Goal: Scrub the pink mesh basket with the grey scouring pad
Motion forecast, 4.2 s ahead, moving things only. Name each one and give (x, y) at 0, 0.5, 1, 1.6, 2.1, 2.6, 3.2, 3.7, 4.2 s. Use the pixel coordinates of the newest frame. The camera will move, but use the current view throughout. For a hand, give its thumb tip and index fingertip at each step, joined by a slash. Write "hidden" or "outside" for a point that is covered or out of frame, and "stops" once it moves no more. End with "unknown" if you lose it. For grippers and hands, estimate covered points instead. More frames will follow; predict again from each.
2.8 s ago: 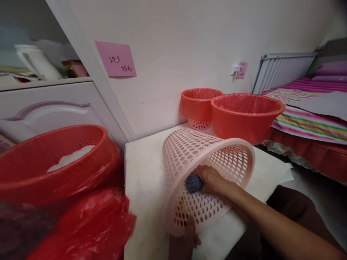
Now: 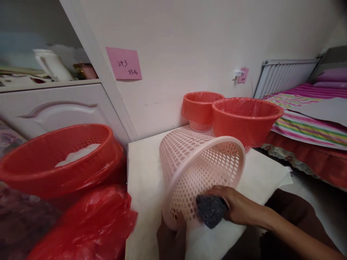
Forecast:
grey scouring pad: (211, 210) (206, 203) (201, 197) (242, 177) (213, 210) (234, 183) (208, 198) (205, 196) (202, 194)
left hand: (182, 210)/(180, 212) (182, 213)/(184, 218) (189, 212)/(186, 210) (191, 209)/(189, 214) (195, 210)/(194, 219) (193, 211)/(193, 229) (184, 209)/(182, 212) (185, 209)/(173, 198) (190, 210)/(182, 204)

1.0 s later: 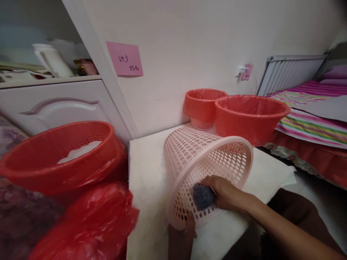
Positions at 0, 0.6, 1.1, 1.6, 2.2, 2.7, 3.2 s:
pink mesh basket: (203, 171) (193, 172) (192, 172) (196, 171) (198, 172) (200, 171) (203, 173)
grey scouring pad: (203, 196) (245, 177) (215, 209) (237, 182) (211, 197) (207, 195) (204, 193)
left hand: (190, 211)/(187, 209) (193, 208)/(191, 213) (197, 209)/(196, 217) (195, 210)/(195, 228) (185, 207)/(184, 211) (186, 208)/(174, 196) (192, 209)/(184, 202)
right hand: (219, 205)/(204, 201) (249, 187)/(243, 169) (230, 226)/(213, 204) (243, 193)/(234, 175) (225, 207)/(206, 189) unknown

